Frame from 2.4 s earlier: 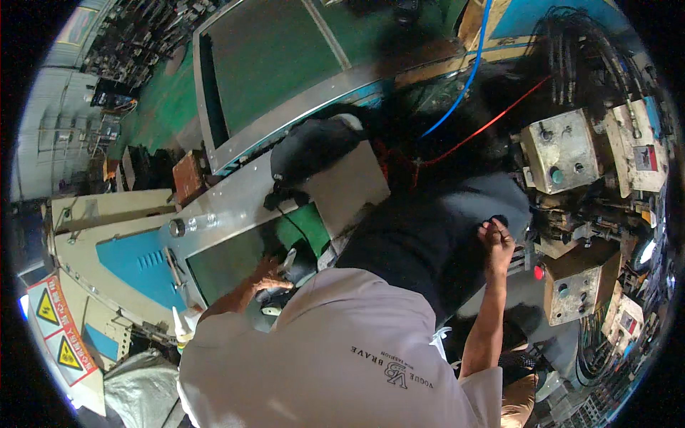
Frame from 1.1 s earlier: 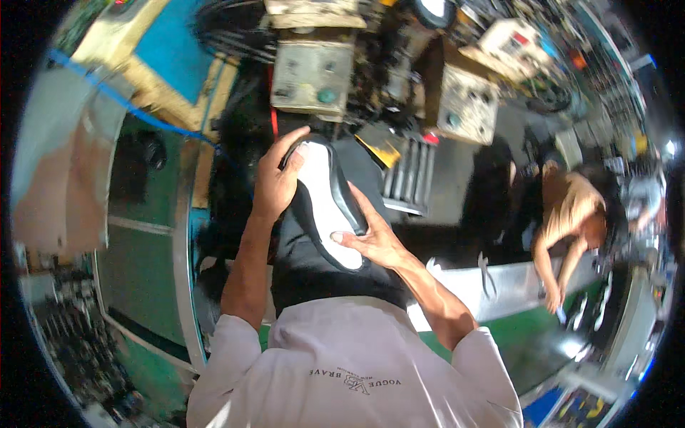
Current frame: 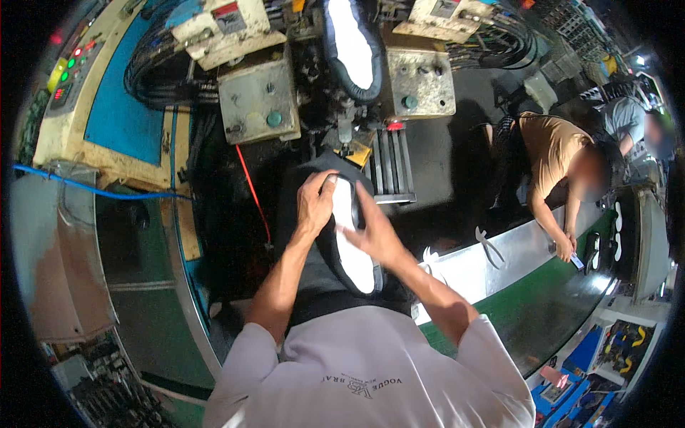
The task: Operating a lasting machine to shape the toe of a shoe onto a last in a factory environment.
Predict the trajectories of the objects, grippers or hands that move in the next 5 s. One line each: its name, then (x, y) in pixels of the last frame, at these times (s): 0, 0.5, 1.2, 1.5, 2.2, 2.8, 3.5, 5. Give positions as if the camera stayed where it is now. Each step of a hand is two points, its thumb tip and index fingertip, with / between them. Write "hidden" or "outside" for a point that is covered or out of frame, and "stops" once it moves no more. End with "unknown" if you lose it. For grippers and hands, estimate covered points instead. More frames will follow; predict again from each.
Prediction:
black shoe on last with white insole: (351, 235) (355, 220) (413, 90) (360, 30) (346, 34) (339, 8) hidden hidden
black shoe on last with white insole: (351, 45) (351, 45) (342, 50) (275, 117) (279, 196) (300, 174) (318, 187) (336, 217)
left hand: (332, 180)/(333, 171) (353, 173)/(354, 176) (335, 32)/(343, 38) (237, 107)/(287, 105) (250, 182)/(288, 183) (289, 170)/(286, 152) (314, 169)/(307, 159) (323, 208)/(323, 205)
right hand: (340, 230)/(352, 190) (368, 283)/(348, 256) (408, 172)/(406, 119) (359, 86)/(350, 41) (343, 89)/(336, 47) (328, 32)/(325, 0) (317, 95)/(336, 62) (355, 211)/(368, 181)

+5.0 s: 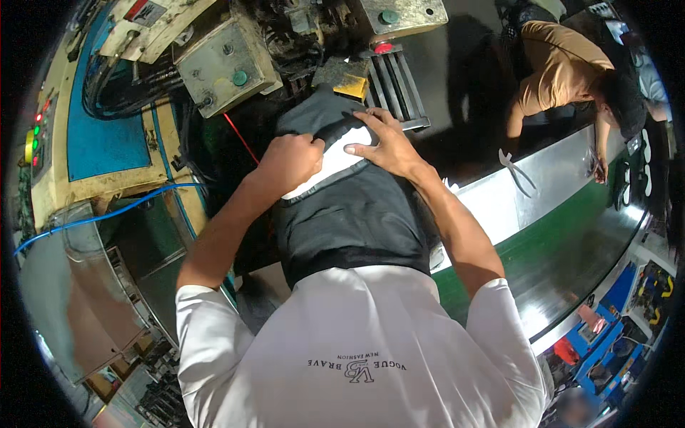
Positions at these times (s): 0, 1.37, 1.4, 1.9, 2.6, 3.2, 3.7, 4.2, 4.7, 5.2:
black shoe on last with white insole: (330, 163) (340, 146) (339, 148) (336, 155) (345, 157) (343, 166) (335, 165) (332, 170) (332, 169) (337, 165)
metal lasting pliers with hammer head: (449, 190) (458, 208) (456, 206) (359, 173) (372, 179) (359, 161) (368, 173) (380, 136) (372, 132) (418, 183)
left hand: (311, 157)/(311, 153) (312, 155)/(306, 152) (312, 157)/(306, 154) (318, 176)/(315, 144) (342, 184)/(331, 143) (341, 191)/(328, 144) (338, 206)/(325, 148) (335, 204)/(324, 145) (333, 202)/(323, 146) (332, 208)/(318, 152)
right hand: (348, 152)/(358, 114) (461, 216)/(457, 213) (459, 215)/(454, 216) (379, 191)/(392, 198) (391, 193)/(406, 196) (375, 181)/(390, 183) (385, 179)/(391, 172) (409, 158)/(411, 144) (388, 156)/(395, 139) (440, 201)/(439, 185)

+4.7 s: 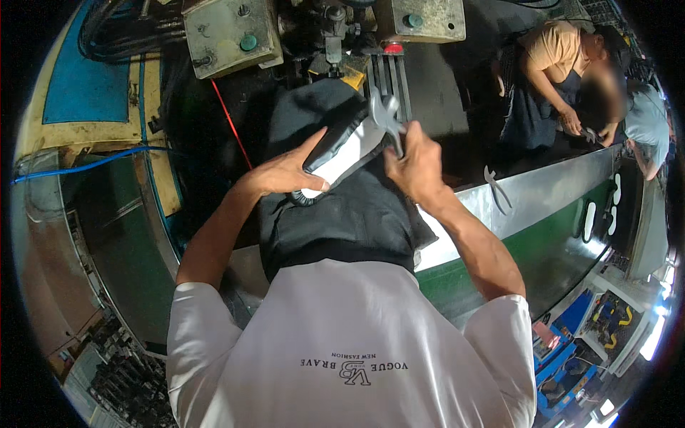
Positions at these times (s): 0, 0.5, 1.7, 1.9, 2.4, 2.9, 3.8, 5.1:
black shoe on last with white insole: (342, 153) (350, 150) (218, 181) (182, 214) (103, 214) (103, 214) (103, 214) hidden
black shoe on last with white insole: hidden hidden hidden hidden hidden (304, 335) (317, 357) (326, 164)
metal lasting pliers with hammer head: (391, 124) (406, 184) hidden hidden hidden hidden hidden (448, 222)
left hand: (326, 189)/(322, 130) (322, 195)/(316, 136) (241, 200)/(228, 166) (193, 214)/(178, 213) (231, 252)/(223, 231) (303, 350)/(289, 349) (329, 357)/(317, 356) (304, 189)/(305, 153)
right hand: (390, 152)/(401, 137) (423, 205)/(425, 189) (335, 181)/(328, 167) (354, 164)/(348, 159) (334, 157)/(328, 152) (308, 141)/(308, 139) (286, 154)/(283, 154) (364, 155)/(354, 158)

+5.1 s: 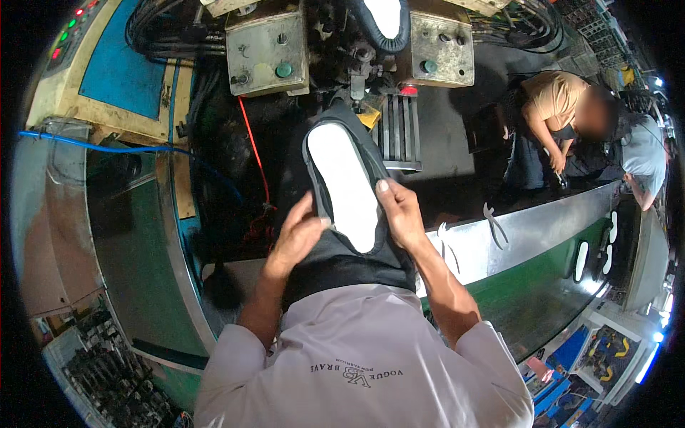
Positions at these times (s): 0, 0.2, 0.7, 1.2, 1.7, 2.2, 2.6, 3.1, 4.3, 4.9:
black shoe on last with white insole: (344, 187) (334, 200) (351, 196) (361, 194) (360, 194) (357, 196) (366, 196) (359, 199) (345, 176) (344, 169)
metal lasting pliers with hammer head: (446, 245) (446, 245) (448, 245) (409, 177) (398, 166) (368, 160) (377, 150) (375, 164) (374, 160) (365, 163)
left hand: (322, 207)/(325, 177) (315, 153)/(317, 128) (343, 145)/(342, 128) (348, 139)/(349, 122) (349, 141)/(345, 125) (347, 142)/(346, 127) (352, 137)/(350, 121) (349, 144)/(358, 131) (343, 188)/(319, 160) (343, 184)/(316, 156)
right hand: (378, 183)/(368, 185) (380, 210)/(373, 192) (445, 260)/(454, 252) (410, 200)/(398, 201) (395, 179)/(389, 190) (378, 184)/(385, 182) (377, 174)/(386, 183) (384, 190)/(391, 190) (381, 177)/(391, 187) (370, 176)/(382, 173)

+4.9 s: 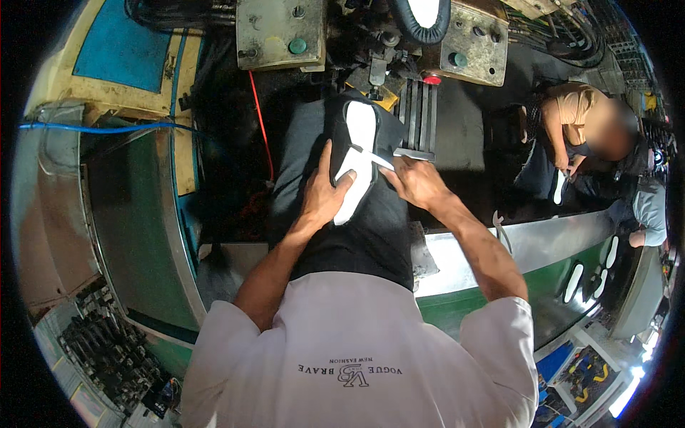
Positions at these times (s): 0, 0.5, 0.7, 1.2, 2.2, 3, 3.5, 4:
metal lasting pliers with hammer head: (378, 160) (392, 152) (376, 147) (371, 153) (405, 185) (356, 185) (375, 185) (370, 161)
left hand: (352, 176)/(325, 143) (353, 151)/(327, 137) (358, 158)/(330, 140) (348, 188)/(323, 158) (360, 167)/(352, 140) (347, 201)/(318, 175) (341, 184)/(321, 158) (341, 169)/(328, 151)
right hand: (382, 171)/(394, 168) (398, 167)/(406, 168) (378, 160)/(389, 166) (378, 171)/(392, 181) (409, 203)/(413, 203) (370, 193)/(375, 175) (393, 196)/(395, 185) (385, 174)/(396, 168)

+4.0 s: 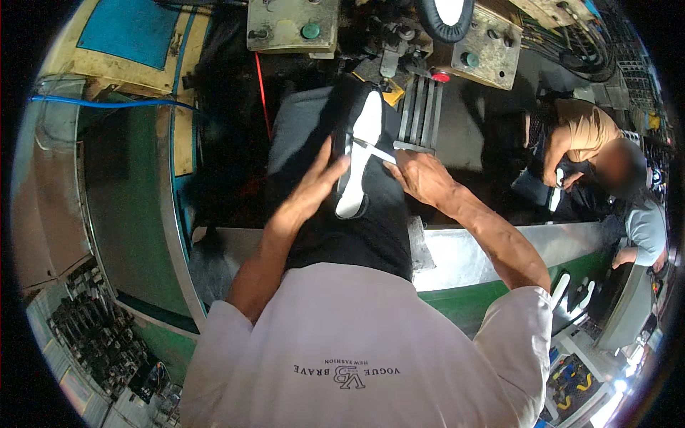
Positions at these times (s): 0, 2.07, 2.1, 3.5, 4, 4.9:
black shoe on last with white insole: (447, 16) (447, 16) (447, 16) (347, 0) (275, 134) (338, 109)
black shoe on last with white insole: (359, 150) (300, 173) (300, 173) outside outside outside
metal lasting pliers with hammer head: (378, 152) (438, 262) stops
left hand: (347, 158)/(334, 139) (276, 134)/(275, 124) (274, 132)/(274, 125) outside/(346, 1) (225, 117)/(286, 119) (319, 95)/(331, 92)
right hand: (390, 167)/(401, 161) (337, 235)/(310, 199) (337, 237)/(307, 205) (430, 13)/outside (383, 7)/outside outside

